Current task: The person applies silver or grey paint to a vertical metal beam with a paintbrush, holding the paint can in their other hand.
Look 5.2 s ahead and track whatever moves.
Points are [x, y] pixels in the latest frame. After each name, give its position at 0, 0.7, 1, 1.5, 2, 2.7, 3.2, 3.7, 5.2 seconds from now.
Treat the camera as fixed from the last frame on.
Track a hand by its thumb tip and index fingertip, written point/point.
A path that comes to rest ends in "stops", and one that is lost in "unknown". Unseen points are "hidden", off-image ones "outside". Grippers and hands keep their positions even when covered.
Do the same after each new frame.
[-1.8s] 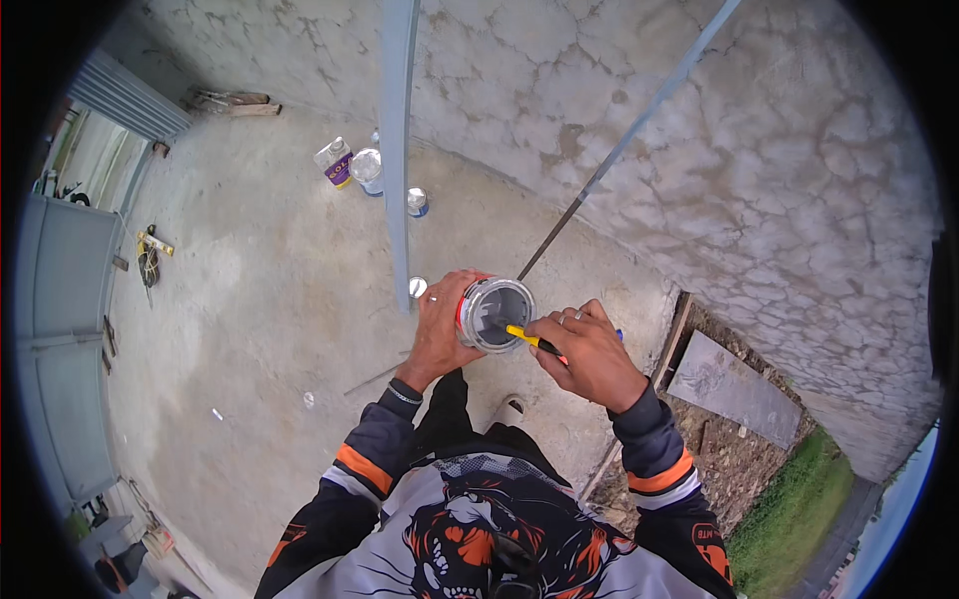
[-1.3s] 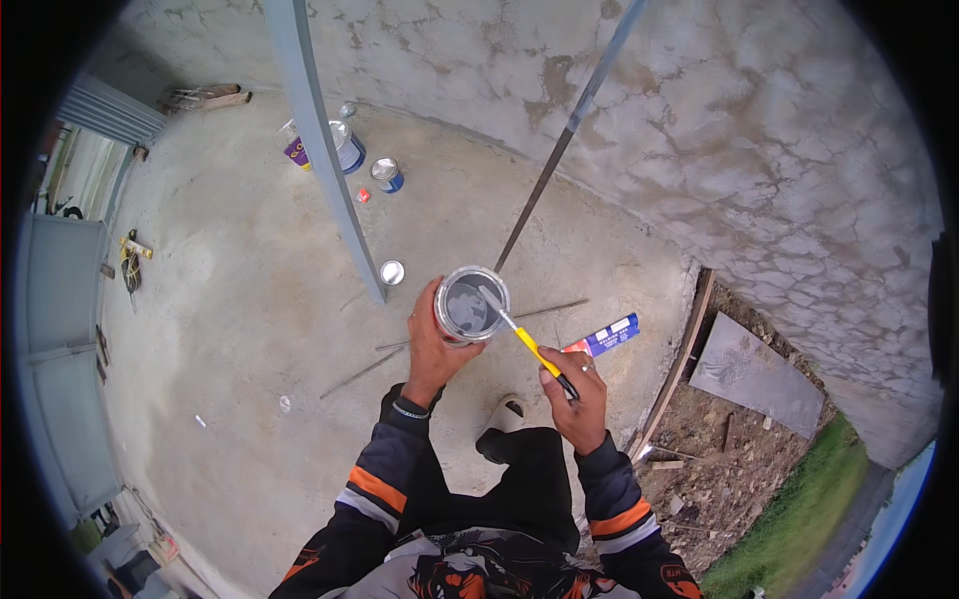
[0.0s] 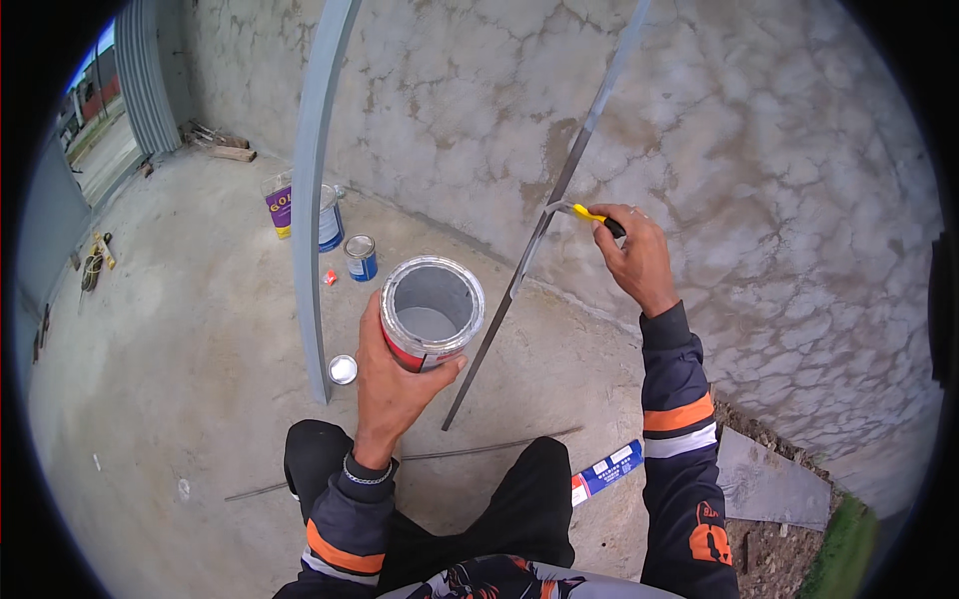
red and white can of grey paint: [432, 313] [439, 316] [435, 315] [432, 319] [436, 323] [439, 329] [428, 332] [481, 388] [471, 328]
yellow-handled paintbrush: [586, 214] [605, 158] [539, 283] [638, 97] [534, 257] [564, 240] [490, 377] [553, 415] [551, 355]
left hand: [458, 361]/[392, 288] [465, 362]/[393, 290] [462, 364]/[390, 286] [461, 367]/[390, 293] [464, 373]/[392, 297] [460, 376]/[392, 298] [444, 377]/[379, 299] [478, 421]/[459, 344] [485, 373]/[448, 302]
right hand: [599, 228]/[597, 215] [615, 174]/[614, 163] [560, 274]/[554, 260] [647, 108]/[646, 94] [537, 286]/[535, 272] [571, 259]/[568, 244] [501, 387]/[497, 371] [592, 437]/[583, 415] [574, 383]/[568, 361]

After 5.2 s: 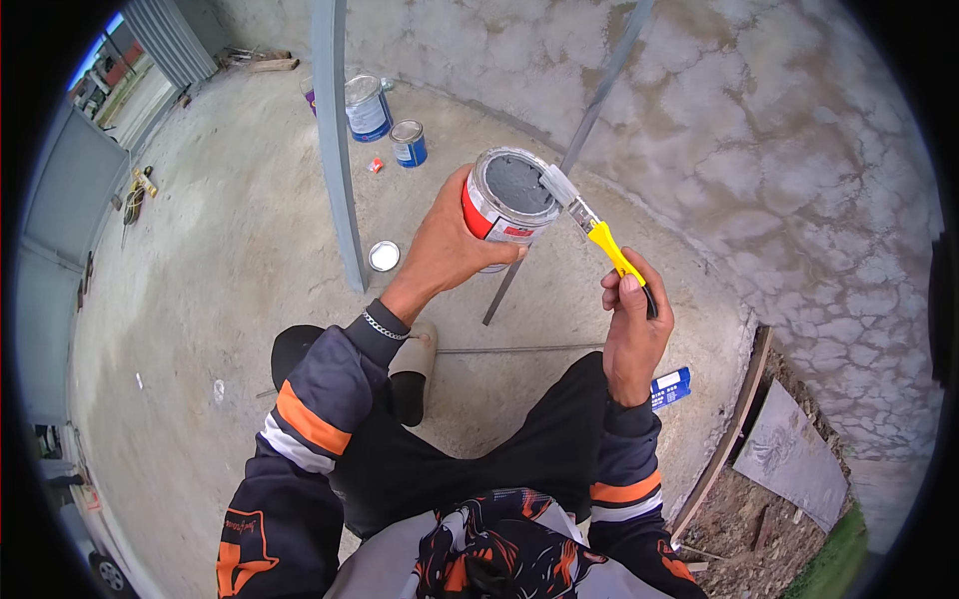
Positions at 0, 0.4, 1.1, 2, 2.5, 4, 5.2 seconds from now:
red and white can of grey paint: [509, 198] [494, 192] [464, 166] [475, 163] [484, 159] [492, 159] [496, 166]
yellow-handled paintbrush: [602, 238] [619, 250] [541, 296] [529, 287] [524, 300] [503, 326] [584, 247]
left hand: [522, 251]/[485, 170] [521, 225]/[477, 169] [497, 203]/[445, 145] [507, 203]/[450, 140] [515, 213]/[455, 140] [520, 229]/[454, 142] [521, 231]/[463, 144]
right hand: [627, 275]/[622, 249] [624, 295]/[614, 268] [552, 307]/[552, 289] [530, 311]/[531, 293] [528, 323]/[530, 305] [504, 335]/[503, 321] [568, 251]/[567, 233]

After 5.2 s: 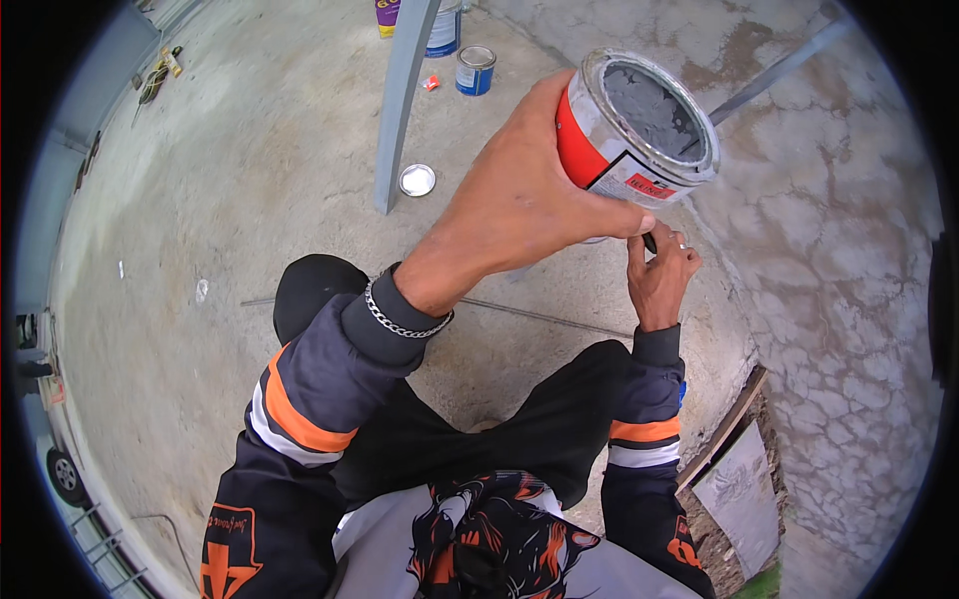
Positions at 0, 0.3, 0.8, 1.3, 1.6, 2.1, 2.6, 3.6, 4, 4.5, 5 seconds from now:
red and white can of grey paint: [635, 135] [624, 125] [600, 113] [586, 112] [606, 122] [610, 130] [602, 125] [593, 121] [597, 124] [633, 144] [657, 230]
yellow-handled paintbrush: [649, 241] [563, 270] [750, 130] [876, 155] [778, 188] [776, 129] [740, 111] [758, 115] [783, 146] [817, 198] [866, 418]
thin flat metal bar: [730, 106] [730, 106] [730, 106] [730, 106] [730, 106] [730, 106] [816, 33] [826, 24] [795, 13] [784, 51] [784, 51]
left hand: [643, 221]/[596, 93] [637, 210]/[584, 82] [628, 186]/[573, 69] [612, 187]/[557, 71] [627, 199]/[583, 83] [624, 198]/[591, 89] [621, 193]/[582, 83] [615, 189]/[577, 83] [614, 191]/[574, 83] [615, 220]/[601, 78] [614, 284]/[673, 156]
right hand: [632, 239]/[636, 221] [568, 285]/[569, 271] [762, 143]/[760, 130] [890, 187]/[889, 174] [774, 175]/[767, 167] [785, 81]/[766, 76] [757, 72]/[738, 61] [753, 67]/[751, 68] [732, 49]/[748, 71] [828, 171]/[826, 161] [856, 528]/[869, 460]

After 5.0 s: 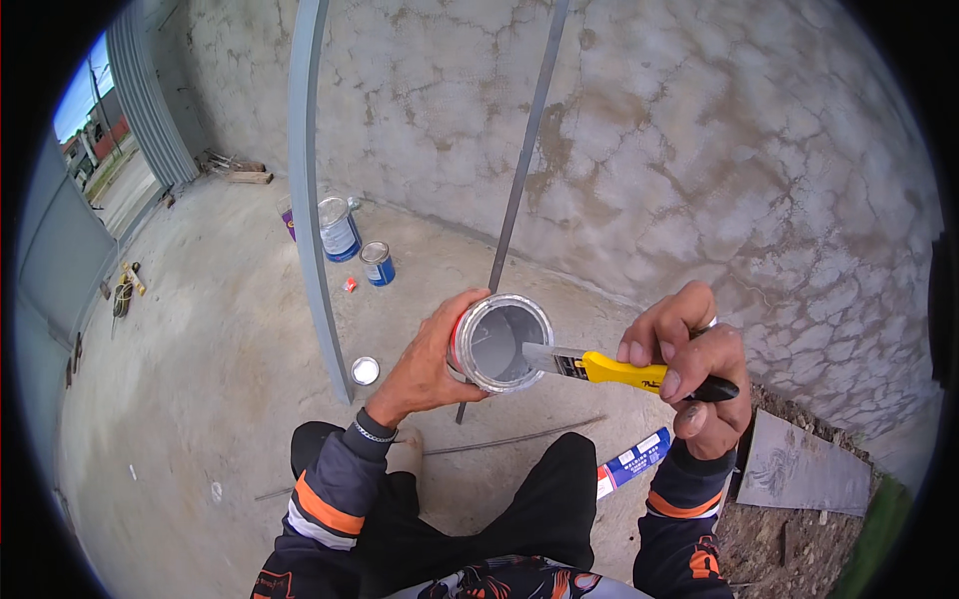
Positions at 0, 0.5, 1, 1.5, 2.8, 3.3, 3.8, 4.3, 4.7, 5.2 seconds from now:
red and white can of grey paint: [499, 343] [509, 351] [498, 334] [456, 288] [428, 273] [420, 272] [418, 267] [414, 269] stops
yellow-handled paintbrush: [617, 371] [548, 371] [527, 354] [528, 312] [586, 204] [537, 242] [488, 346] [489, 344] [506, 342] [500, 362]
left hand: [491, 392]/[484, 291] [492, 394]/[493, 297] [486, 379]/[479, 286] [473, 334]/[430, 263] [453, 302]/[409, 255] [448, 304]/[400, 255] [450, 297]/[396, 248] [446, 300]/[392, 251] [438, 304]/[385, 255] [440, 306]/[387, 254]
right hand: [707, 441]/[672, 389] [571, 394]/[556, 365] [552, 384]/[535, 359] [550, 347]/[550, 320] [600, 230]/[600, 213] [552, 255]/[552, 240] [497, 358]/[495, 343] [499, 355]/[496, 341] [520, 366]/[519, 349] [511, 388]/[511, 373]

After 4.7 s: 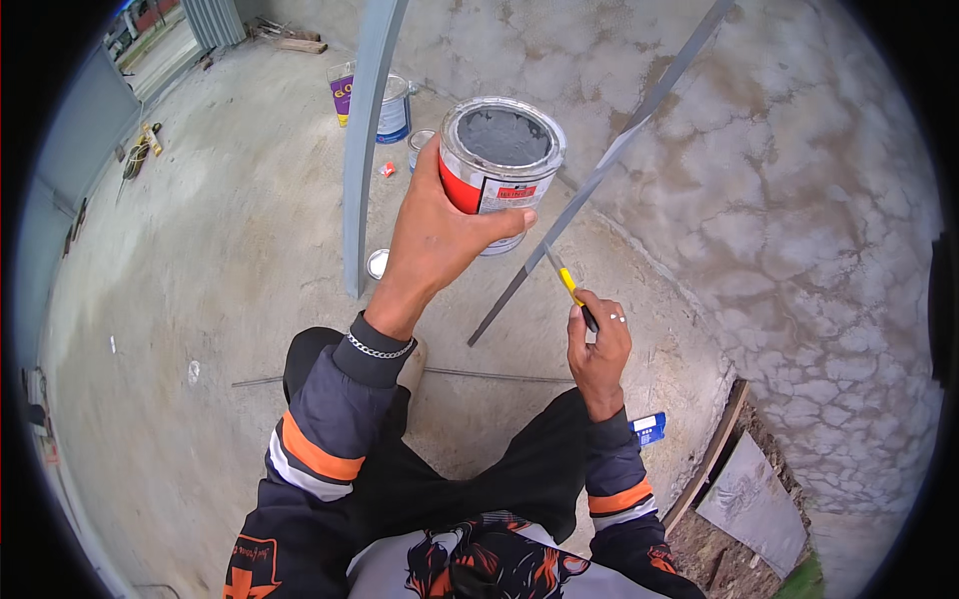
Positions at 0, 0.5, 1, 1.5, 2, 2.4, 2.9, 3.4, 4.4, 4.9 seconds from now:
red and white can of grey paint: [499, 165] [502, 165] [510, 165] [513, 158] [511, 151] [519, 153] [522, 152] [522, 155] [510, 164] [509, 164]
yellow-handled paintbrush: [568, 280] [549, 298] [523, 324] [493, 348] [480, 351] [489, 359] [494, 349] [508, 317] [508, 318] [547, 294]
right hand: [575, 311]/[581, 293] [551, 330]/[557, 314] [528, 346]/[529, 331] [499, 364]/[496, 350] [488, 367]/[485, 353] [484, 351]/[480, 339] [484, 351]/[481, 338] [512, 339]/[513, 325] [514, 329]/[514, 316] [555, 311]/[557, 299]

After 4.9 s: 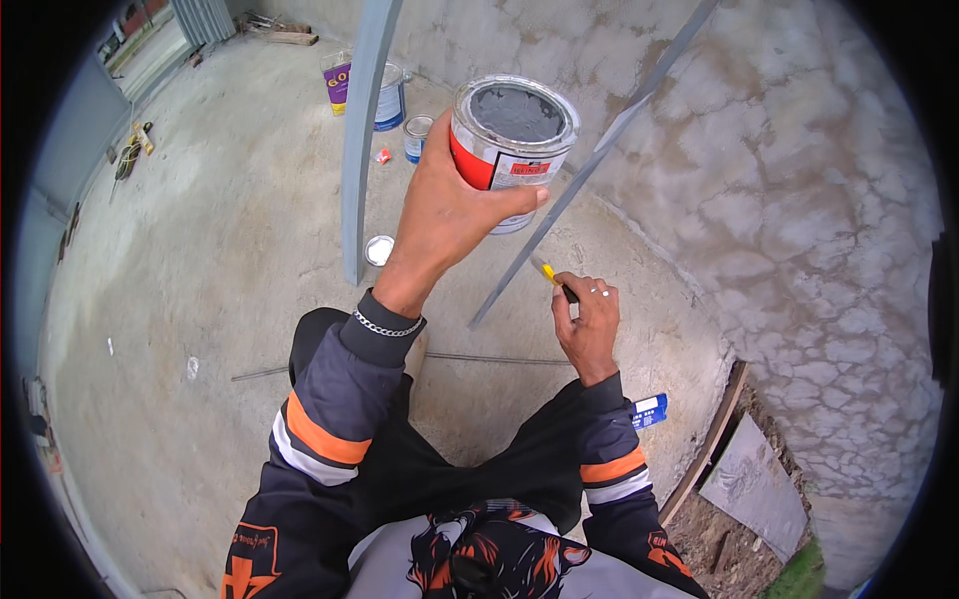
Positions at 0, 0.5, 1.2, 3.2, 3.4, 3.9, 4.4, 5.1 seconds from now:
yellow-handled paintbrush: [550, 274] [637, 155] [599, 197] hidden hidden hidden hidden hidden
right hand: [558, 291]/[560, 279] [651, 163]/[652, 151] [595, 235]/[593, 213] unknown

